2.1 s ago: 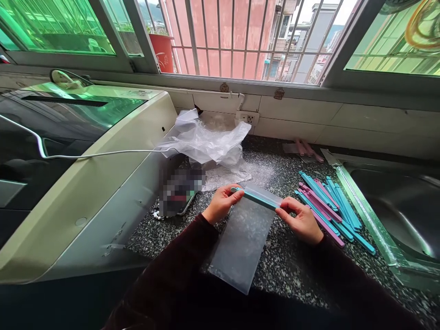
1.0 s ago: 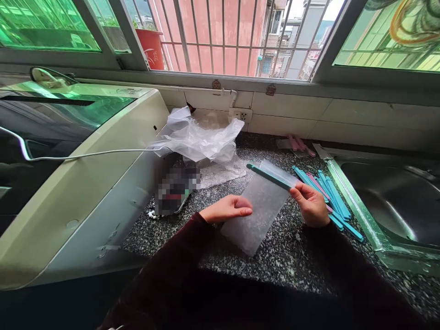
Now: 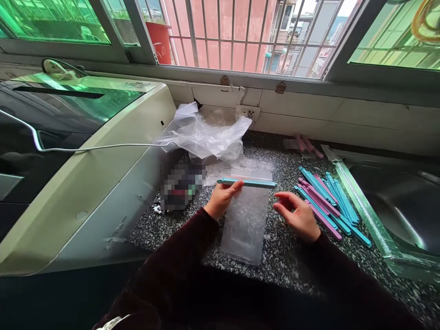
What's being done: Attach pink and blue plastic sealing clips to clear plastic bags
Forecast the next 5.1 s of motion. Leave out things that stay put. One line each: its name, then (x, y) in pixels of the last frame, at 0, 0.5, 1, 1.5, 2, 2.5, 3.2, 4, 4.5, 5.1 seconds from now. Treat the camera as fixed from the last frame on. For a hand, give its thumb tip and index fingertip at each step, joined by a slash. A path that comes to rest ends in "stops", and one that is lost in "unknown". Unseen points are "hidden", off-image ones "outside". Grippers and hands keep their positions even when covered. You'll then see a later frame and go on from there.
flat clear plastic bag: (246, 216) (245, 234) (271, 200) (292, 180) (301, 148) (299, 142) stops
blue sealing clip: (247, 183) (258, 196) (286, 174) (317, 161) (324, 146) (318, 145) stops
crinkled clear plastic bag: (224, 138) (224, 138) (224, 138) (224, 138) (224, 138) (224, 138) (226, 138) (269, 160) (274, 201) (264, 222)
left hand: (244, 182)/(240, 189) (258, 195)/(254, 196) (262, 209)/(253, 210) (279, 187)/(277, 192) (284, 154)/(283, 155) (284, 148)/(279, 140) (232, 153)/(232, 154) (201, 149)/(201, 156) (255, 219)/(251, 202) (244, 239)/(248, 235)
right hand: (271, 206)/(272, 200) (276, 205)/(277, 201) (304, 190)/(306, 188) (329, 177)/(336, 185) (327, 158)/(330, 163) (317, 151)/(323, 156) (245, 136)/(246, 137) (291, 177)/(285, 179) (299, 219)/(292, 219) (299, 245)/(294, 238)

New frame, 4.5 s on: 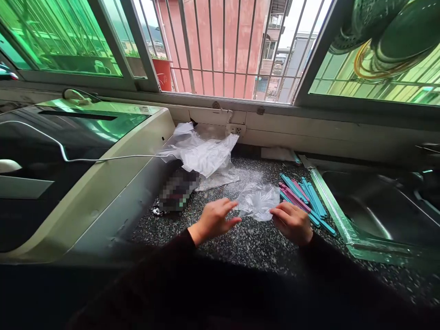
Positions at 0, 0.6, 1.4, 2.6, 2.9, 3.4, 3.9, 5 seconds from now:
crinkled clear plastic bag: (258, 202) (250, 220) (236, 233) (251, 216) (255, 200) (253, 205) (250, 209) (252, 200)
left hand: (239, 213)/(236, 200) (230, 230)/(233, 227) (221, 242)/(225, 227) (230, 209)/(229, 210) (230, 181)/(238, 187) (243, 211)/(248, 200) (234, 227)/(241, 226) (240, 196)/(238, 199)
right hand: (273, 212)/(269, 213) (275, 233)/(270, 228) (254, 207)/(248, 207) (272, 202)/(275, 207) (272, 190)/(273, 195) (267, 199)/(269, 204) (268, 201)/(268, 205) (268, 195)/(268, 195)

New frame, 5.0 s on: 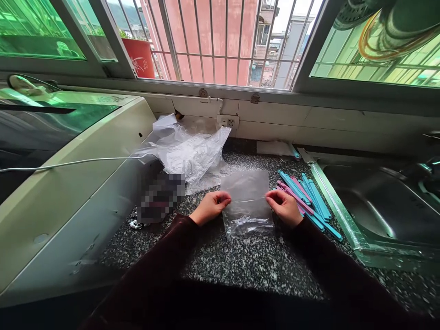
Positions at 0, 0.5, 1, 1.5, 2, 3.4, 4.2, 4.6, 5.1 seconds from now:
crinkled clear plastic bag: (247, 202) (245, 218) (245, 219) (240, 221) (238, 211) (247, 203) (246, 224) (245, 216) (245, 218)
left hand: (233, 201)/(231, 204) (223, 204)/(231, 208) (224, 206)/(231, 212) (223, 203)/(231, 196) (238, 199)/(236, 204) (238, 201)/(234, 202) (232, 208)/(238, 210) (239, 202)/(239, 202) (240, 207)/(234, 208)
right hand: (266, 197)/(266, 197) (262, 202)/(262, 203) (258, 200)/(256, 200) (260, 206)/(263, 209) (257, 201)/(259, 205) (252, 204)/(255, 208) (253, 204)/(250, 203) (252, 208)/(255, 213) (250, 210)/(250, 205)

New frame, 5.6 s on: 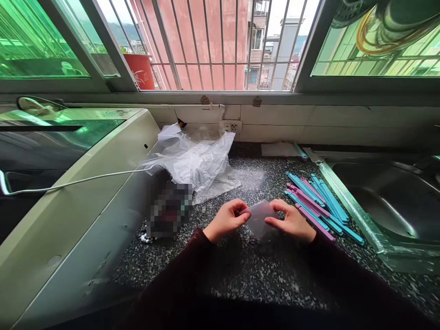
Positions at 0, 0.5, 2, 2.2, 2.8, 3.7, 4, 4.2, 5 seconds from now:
crinkled clear plastic bag: (260, 220) (257, 231) (257, 222) (251, 219) (246, 219) (243, 218) (243, 221) (245, 227) (243, 230)
pink sealing clip: (316, 223) (316, 223) (316, 223) (316, 223) (316, 223) (316, 223) (317, 221) (317, 220) (247, 204)
left hand: (251, 214)/(246, 216) (252, 217)/(250, 215) (258, 213)/(250, 220) (253, 207)/(248, 209) (247, 202)/(239, 206) (247, 203)/(240, 206) (248, 205)/(240, 208) (250, 214)/(244, 211) (248, 213)/(248, 210)
right hand: (264, 216)/(267, 217) (264, 216)/(266, 218) (261, 221)/(261, 213) (255, 228)/(256, 228) (274, 212)/(273, 212) (331, 212)/(331, 216) (323, 230)/(332, 236) (323, 232)/(331, 239) (263, 212)/(266, 215)

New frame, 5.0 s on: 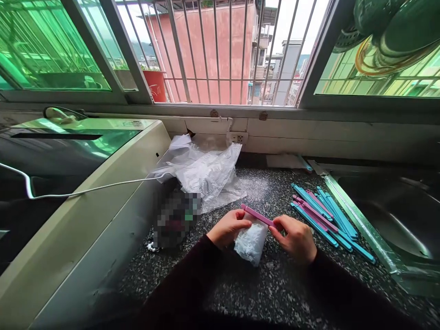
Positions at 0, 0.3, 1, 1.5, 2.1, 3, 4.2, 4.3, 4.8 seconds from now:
crinkled clear plastic bag: (251, 242) (247, 236) (241, 228) (249, 238) (250, 239) (251, 237) (246, 232) (246, 232) (248, 225)
pink sealing clip: (258, 216) (259, 219) (254, 211) (260, 220) (257, 219) (256, 217) (280, 218) (279, 218) (284, 215)
left hand: (256, 225)/(256, 222) (252, 221)/(253, 217) (241, 200)/(241, 209) (252, 210)/(248, 222) (249, 208)/(250, 217) (244, 205)/(246, 215) (243, 202)/(244, 211) (243, 202)/(245, 211) (252, 215)/(250, 206)
right hand: (271, 224)/(273, 227) (271, 226)/(274, 230) (273, 224)/(275, 221) (271, 225)/(269, 225) (272, 223)/(268, 220) (273, 225)/(268, 218) (277, 221)/(276, 219) (277, 221)/(275, 218) (282, 216)/(281, 216)

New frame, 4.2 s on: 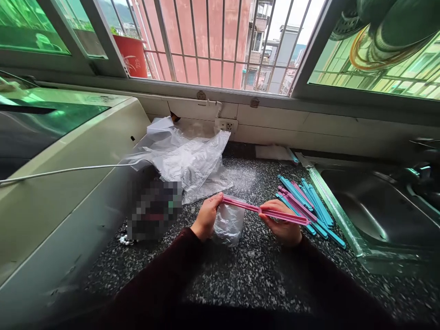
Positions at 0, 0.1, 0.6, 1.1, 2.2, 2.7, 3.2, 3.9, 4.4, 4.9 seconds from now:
crinkled clear plastic bag: (229, 224) (229, 224) (232, 217) (237, 220) (236, 222) (237, 221) (237, 221) (239, 224) stops
pink sealing clip: (263, 211) (262, 211) (266, 206) (263, 209) (258, 212) (257, 210) (257, 211) (242, 207) stops
left hand: (227, 193)/(228, 202) (227, 193)/(230, 202) (236, 207)/(235, 197) (240, 212)/(231, 183) (238, 204)/(240, 208) (238, 204)/(237, 207) (237, 204)/(237, 208) (239, 207)/(241, 212) (243, 211)/(242, 214) (243, 212)/(242, 213)

